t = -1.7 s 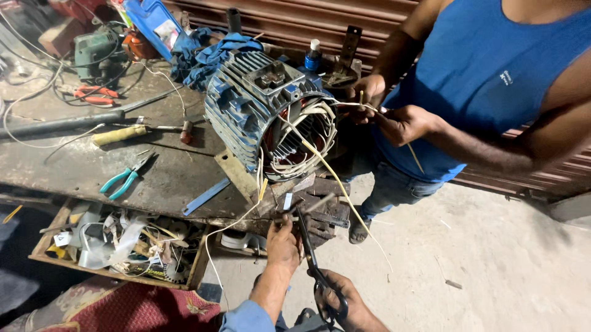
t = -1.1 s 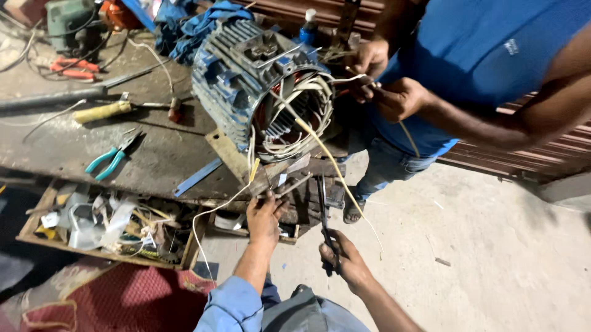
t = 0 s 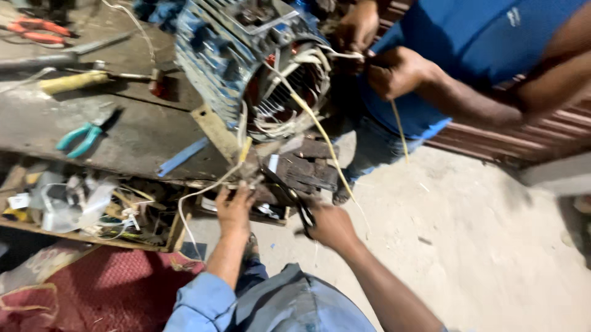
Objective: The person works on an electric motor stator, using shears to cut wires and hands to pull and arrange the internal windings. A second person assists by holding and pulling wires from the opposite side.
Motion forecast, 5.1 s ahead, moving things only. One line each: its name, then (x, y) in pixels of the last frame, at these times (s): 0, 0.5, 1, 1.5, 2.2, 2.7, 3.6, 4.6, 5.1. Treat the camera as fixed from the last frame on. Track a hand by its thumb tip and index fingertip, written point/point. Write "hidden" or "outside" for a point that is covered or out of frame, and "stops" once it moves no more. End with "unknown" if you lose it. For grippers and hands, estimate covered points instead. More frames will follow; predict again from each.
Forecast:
black metal shears: (295, 198) (290, 182) stops
long yellow-sleeved lead wire: (330, 148) (330, 148) (330, 148) (339, 151) (360, 155) (347, 124) (280, 80) (291, 88) (301, 92)
short cream insulation sleeve: hidden hidden (347, 225) (403, 250) (404, 222) (361, 145) (310, 112) (310, 111) (308, 106)
left hand: (243, 185)/(237, 179) (258, 182)/(251, 175) (355, 233)/(347, 228) (376, 209)/(379, 212) (374, 204)/(367, 188) (310, 135)/(305, 126) (291, 99)/(301, 105) (300, 98)/(303, 109) (284, 90)/(304, 98)
right hand: (300, 232)/(311, 202) (311, 228)/(307, 210) (357, 238)/(359, 230) (402, 257)/(405, 249) (393, 216)/(394, 209) (355, 150)/(356, 142) (315, 124)/(317, 109) (313, 123)/(319, 112) (318, 120)/(323, 112)

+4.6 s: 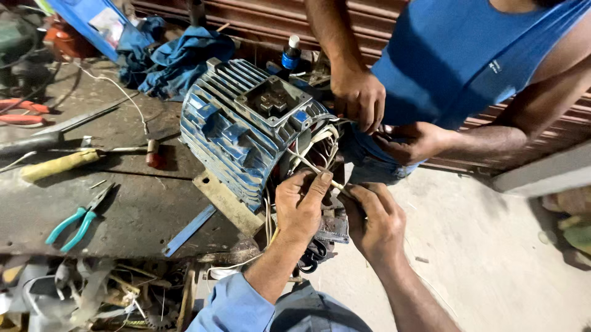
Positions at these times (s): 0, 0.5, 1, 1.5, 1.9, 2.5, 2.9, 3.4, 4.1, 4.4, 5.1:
long yellow-sleeved lead wire: (344, 189) (347, 187) (347, 180) (349, 181) (355, 182) (352, 182) (348, 175) (356, 174) (352, 177) (346, 172) (368, 202)
short cream insulation sleeve: (343, 188) (338, 182) (338, 178) (339, 181) (343, 180) (340, 183) (336, 178) (344, 179) (342, 182) (336, 176) (332, 177)
left hand: (330, 175)/(331, 182) (317, 170)/(335, 175) (323, 175)/(335, 173) (324, 181)/(332, 174) (336, 208)/(332, 182) (321, 177)/(341, 172) (319, 176)/(336, 172) (331, 176)/(330, 173) (323, 177)/(329, 175) (325, 181)/(330, 166) (321, 176)/(327, 162)
right hand: (346, 200)/(354, 191) (347, 192)/(351, 184) (348, 188)/(351, 184) (347, 188)/(349, 184) (350, 188)/(348, 182) (345, 188)/(344, 189) (344, 186)/(345, 183) (352, 188)/(359, 181) (338, 195)/(339, 182) (341, 182)/(344, 173) (338, 178)/(331, 184)

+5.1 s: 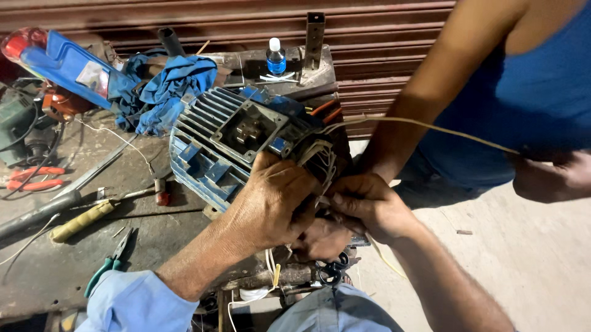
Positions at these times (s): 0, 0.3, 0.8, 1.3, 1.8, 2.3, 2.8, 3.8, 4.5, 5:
long yellow-sleeved lead wire: (365, 232) (330, 197) (369, 237) (337, 209) (331, 202) (360, 243) (357, 250) (358, 253) (340, 233) (355, 235)
short cream insulation sleeve: (325, 200) (327, 196) (328, 201) (330, 205) (328, 201) (347, 228) (341, 236) (342, 239) (326, 220) (323, 213)
left hand: (309, 206)/(313, 190) (309, 201)/(314, 186) (312, 205)/(314, 194) (301, 207)/(313, 191) (303, 209)/(315, 199) (338, 257)/(333, 229) (333, 224)/(342, 217) (328, 215)/(328, 215) (306, 203)/(318, 200) (304, 205)/(317, 203)
right hand: (335, 196)/(329, 203) (331, 203)/(335, 190) (330, 197)/(326, 204) (325, 215)/(325, 199) (334, 204)/(331, 206) (371, 255)/(362, 256) (368, 257)/(367, 249) (369, 260)/(369, 251) (340, 236)/(340, 230) (342, 228)/(344, 224)

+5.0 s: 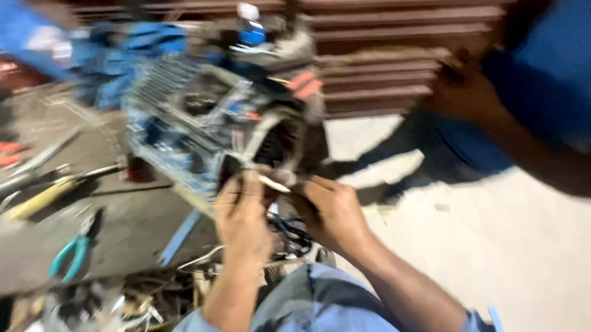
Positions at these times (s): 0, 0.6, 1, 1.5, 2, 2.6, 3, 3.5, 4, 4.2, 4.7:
long yellow-sleeved lead wire: (307, 206) (324, 208) (327, 216) (331, 215) (368, 207) (291, 222) (310, 244) (346, 225) (367, 223) (325, 221) (321, 214)
left hand: (254, 176)/(268, 175) (268, 181)/(272, 172) (279, 182)/(285, 178) (272, 197)/(250, 170) (309, 240)/(302, 213) (256, 155)/(250, 146) (224, 147)/(185, 103) (238, 184)/(250, 165) (242, 170)/(247, 153) (252, 170)/(248, 171) (223, 166)/(193, 118)
right hand: (294, 199)/(295, 194) (333, 218)/(337, 203) (408, 243)/(408, 232) (413, 238)/(414, 228) (411, 178)/(414, 158) (295, 191)/(287, 177) (305, 176)/(299, 166) (302, 161)/(304, 158) (318, 159)/(313, 164) (314, 171)/(306, 168) (319, 155)/(320, 159)

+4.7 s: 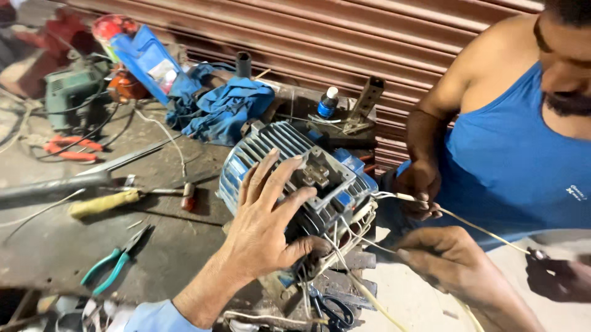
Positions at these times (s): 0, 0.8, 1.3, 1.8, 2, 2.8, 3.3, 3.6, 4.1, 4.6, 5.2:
long yellow-sleeved lead wire: (388, 315) (360, 303) (340, 294) (357, 242) (366, 235) (367, 240) (332, 180) (348, 180) (340, 180) (342, 188) (343, 188)
left hand: (327, 246)/(309, 191) (278, 188)/(276, 150) (333, 176)/(325, 169) (319, 147)/(309, 145) (311, 135)/(302, 134) (324, 97)/(308, 99) (331, 287)/(341, 266) (345, 300)/(346, 274) (355, 298)/(340, 286) (350, 288)/(344, 288) (337, 294)/(334, 284)
right hand: (400, 254)/(396, 256) (363, 264)/(362, 253) (361, 249)/(374, 241) (380, 279)/(373, 263) (386, 266)/(388, 245) (367, 263)/(370, 259) (379, 299)/(384, 263) (377, 290)/(373, 262) (375, 272)/(366, 255) (372, 263)/(365, 248) (365, 274)/(358, 257)

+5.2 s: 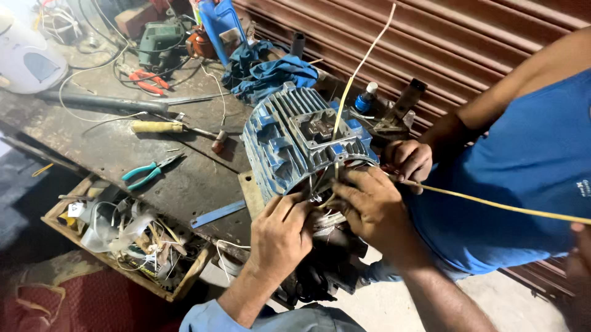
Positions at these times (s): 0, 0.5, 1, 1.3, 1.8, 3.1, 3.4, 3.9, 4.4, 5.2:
long yellow-sleeved lead wire: (337, 124) (341, 123) (344, 123) (340, 124) (306, 129) (326, 126) (316, 132) (286, 147) (280, 141) (294, 122)
left hand: (307, 216)/(306, 204) (314, 209)/(310, 203) (307, 147)/(300, 132) (353, 97)/(354, 85) (288, 110)/(291, 102) (294, 203)/(300, 202) (299, 202)/(300, 202) (308, 207)/(307, 196) (310, 207)/(318, 187) (256, 257)/(241, 236)
right hand: (335, 205)/(332, 185) (341, 203)/(331, 180) (336, 207)/(328, 180) (334, 202)/(331, 177) (333, 193)/(332, 176) (332, 194)/(335, 186) (336, 191)/(343, 180) (341, 188)/(346, 186) (346, 185)/(345, 183) (285, 330)/(286, 330)

